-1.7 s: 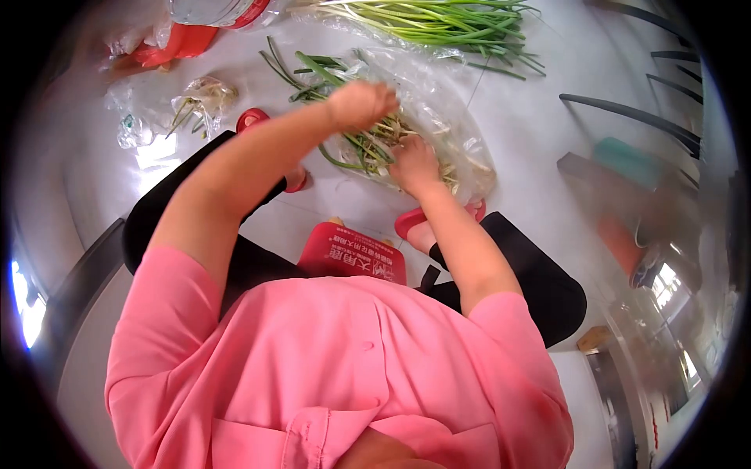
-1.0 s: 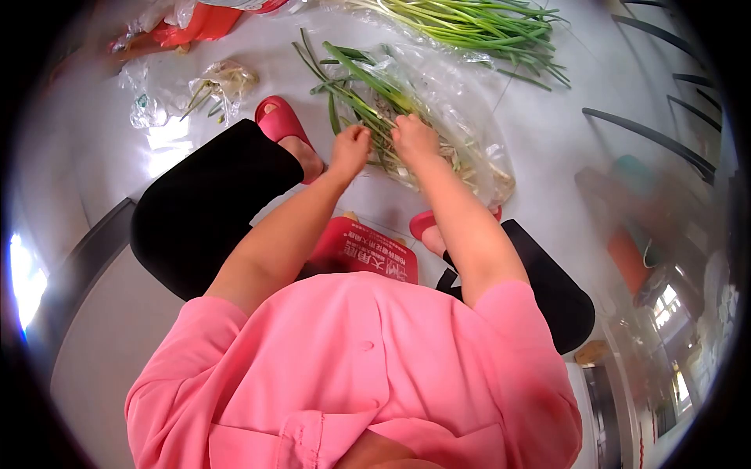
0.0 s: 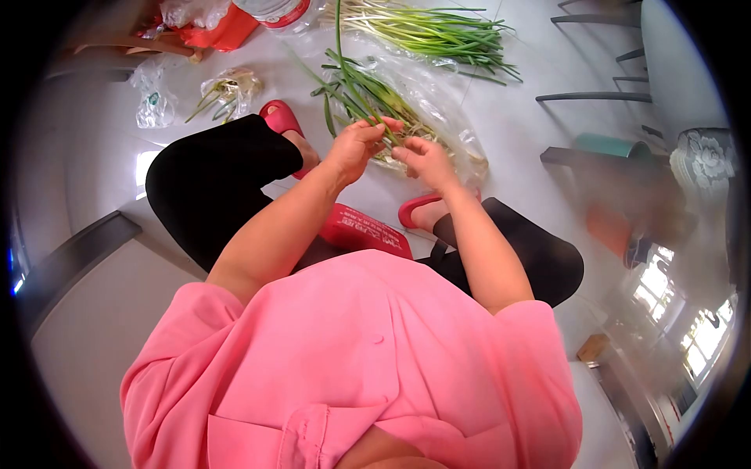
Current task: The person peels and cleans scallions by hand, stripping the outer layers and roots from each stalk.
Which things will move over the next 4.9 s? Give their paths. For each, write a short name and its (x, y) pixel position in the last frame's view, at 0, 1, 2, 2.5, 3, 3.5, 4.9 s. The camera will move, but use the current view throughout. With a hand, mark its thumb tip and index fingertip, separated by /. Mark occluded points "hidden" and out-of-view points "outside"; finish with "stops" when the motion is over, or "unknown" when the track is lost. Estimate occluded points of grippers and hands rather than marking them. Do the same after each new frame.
long slender scallion: (359, 103) (330, 106) (345, 94) (349, 95) (327, 89) (291, 76) (335, 87)
left hand: (385, 132)/(395, 129) (348, 109)/(356, 116) (368, 101)/(362, 110) (370, 103)/(364, 114) (337, 86)/(335, 93) (303, 69)/(303, 77) (366, 92)/(369, 92)
right hand: (396, 152)/(398, 152) (440, 162)/(438, 162) (379, 128)/(384, 121) (383, 123)/(384, 121) (401, 111)/(396, 114) (427, 144)/(430, 142) (394, 116)/(389, 119)

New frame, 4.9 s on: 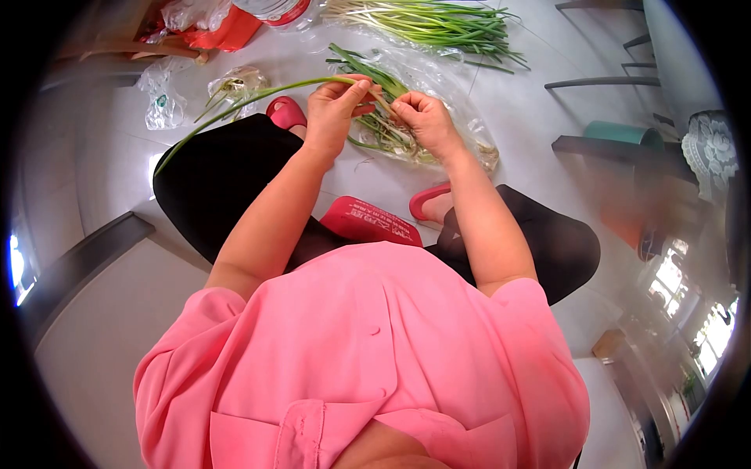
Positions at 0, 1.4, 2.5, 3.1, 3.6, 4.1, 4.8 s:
long slender scallion: (334, 79) (332, 83) (316, 70) (328, 69) (300, 60) (307, 59) (322, 59)
left hand: (365, 81)/(368, 81) (364, 87)/(369, 96) (332, 63)/(335, 70) (364, 79)/(368, 83) (329, 65)/(336, 62) (333, 71)/(341, 63) (346, 75)/(355, 66)
right hand: (396, 105)/(391, 108) (422, 84)/(423, 87) (378, 119)/(383, 116) (392, 105)/(388, 110) (433, 148)/(434, 146) (428, 130)/(428, 122) (386, 115)/(383, 118)

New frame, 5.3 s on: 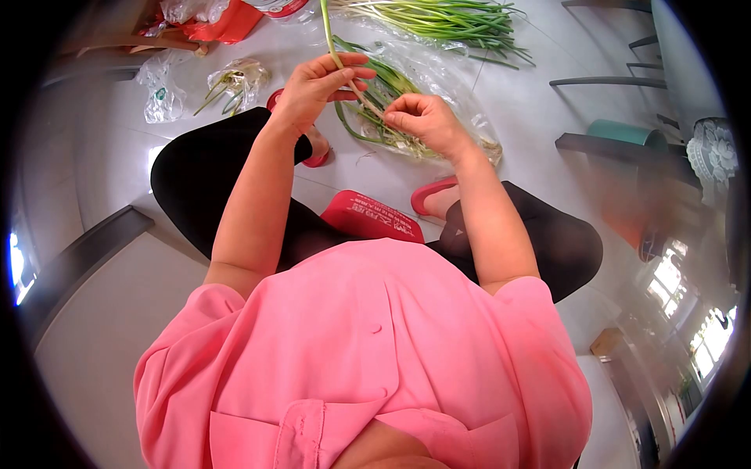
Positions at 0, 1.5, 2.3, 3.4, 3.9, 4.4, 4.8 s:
long slender scallion: (332, 50) (307, 51) (319, 55) (328, 44) (340, 31) (467, 87) (460, 32)
left hand: (352, 68)/(364, 59) (332, 61)/(341, 56) (382, 77)/(395, 77) (357, 65)/(374, 67) (371, 96)/(389, 98) (392, 161)/(399, 157) (343, 19)/(353, 12)
right hand: (389, 117)/(388, 116) (437, 108)/(431, 97) (416, 110)/(421, 108) (415, 123)/(414, 123) (408, 125)/(406, 115) (466, 62)/(432, 63) (496, 14)/(481, 15)

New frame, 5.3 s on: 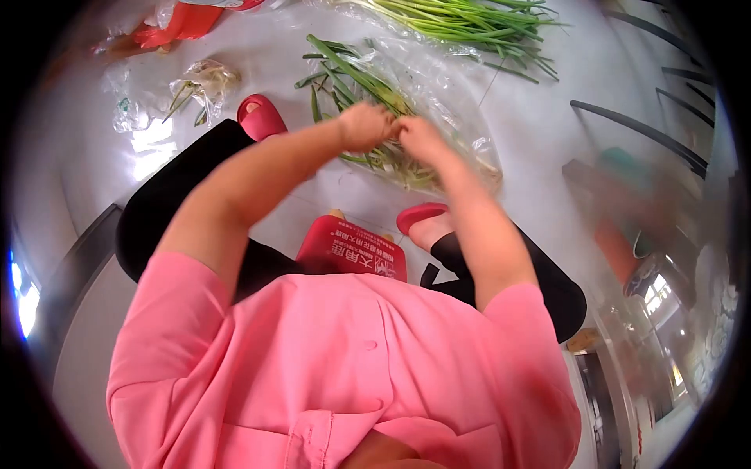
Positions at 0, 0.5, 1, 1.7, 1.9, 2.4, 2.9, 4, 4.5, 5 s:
left hand: (377, 135)/(394, 124) (363, 181)/(379, 160) (373, 191)/(380, 171) (368, 184)/(378, 167) (353, 170)/(368, 152) (373, 191)/(385, 178) (366, 193)/(371, 188) (374, 185)/(378, 171) (351, 172)/(361, 158) (393, 148)/(393, 139)
right hand: (403, 131)/(396, 129) (386, 134)/(388, 125) (374, 139)/(379, 131) (394, 143)/(400, 138) (392, 166)/(399, 153) (402, 161)/(402, 151) (410, 167)/(407, 161) (430, 156)/(430, 150) (423, 156)/(426, 146) (424, 168)/(426, 153)

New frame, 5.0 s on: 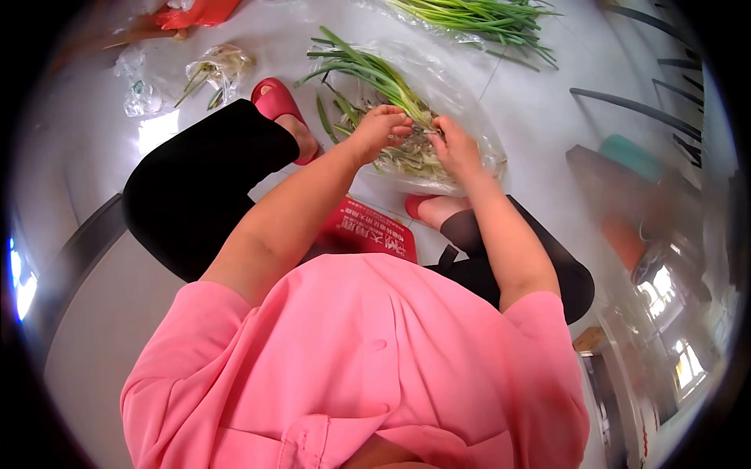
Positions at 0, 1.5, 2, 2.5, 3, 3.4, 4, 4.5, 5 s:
thick scallion with broad leaves: (393, 94) (334, 102) (296, 89) (318, 84) (357, 103) (330, 99) (300, 119) (332, 112) (324, 104)
thin scallion with forked leaves: hidden (355, 104) (341, 99) (366, 106) (383, 87) (395, 88) (391, 110) stops
left hand: (404, 118)/(404, 113) (329, 92)/(338, 91) (288, 72)/(299, 54) (326, 82)/(335, 63) (377, 124)/(389, 108) (330, 91)/(341, 76) (292, 113)/(297, 109) (355, 142)/(364, 131) (346, 116)/(346, 110)
right hand: (434, 139)/(436, 126) (454, 161)/(455, 157) (472, 168)/(470, 164) (437, 154)/(432, 145) (427, 153)/(436, 163) (437, 162)/(445, 166) (438, 144)/(439, 140) (394, 166)/(387, 161) (395, 151)/(397, 145)

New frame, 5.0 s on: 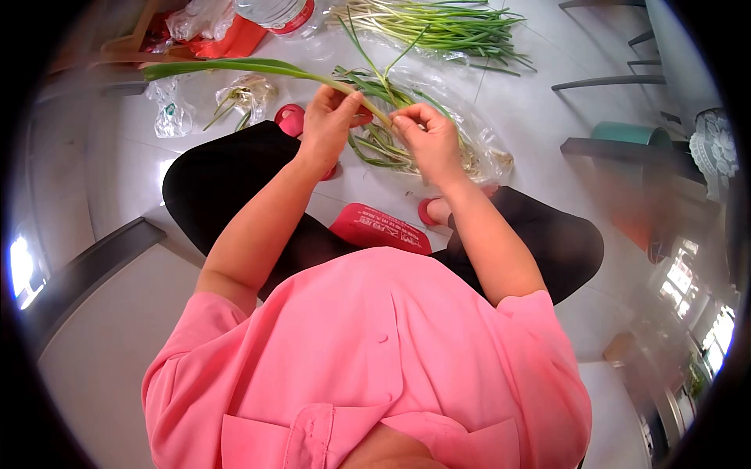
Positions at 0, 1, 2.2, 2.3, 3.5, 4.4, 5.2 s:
thick scallion with broad leaves: (343, 88) (333, 71) (372, 84) (370, 85) (287, 98) (339, 89) (350, 83)
thin scallion with forked leaves: (387, 89) (388, 85) (377, 79) (375, 78) (267, 80) (329, 75) hidden
left hand: (359, 93)/(359, 92) (349, 91)/(351, 85) (378, 85)/(375, 94) (379, 85)/(381, 93) (278, 84)/(288, 84) (342, 77)/(351, 81) (357, 87)/(366, 80)
right hand: (398, 122)/(399, 120) (440, 142)/(437, 129) (411, 132)/(409, 128) (411, 137)/(409, 131) (478, 160)/(477, 163) (376, 116)/(378, 109) (397, 109)/(405, 106)

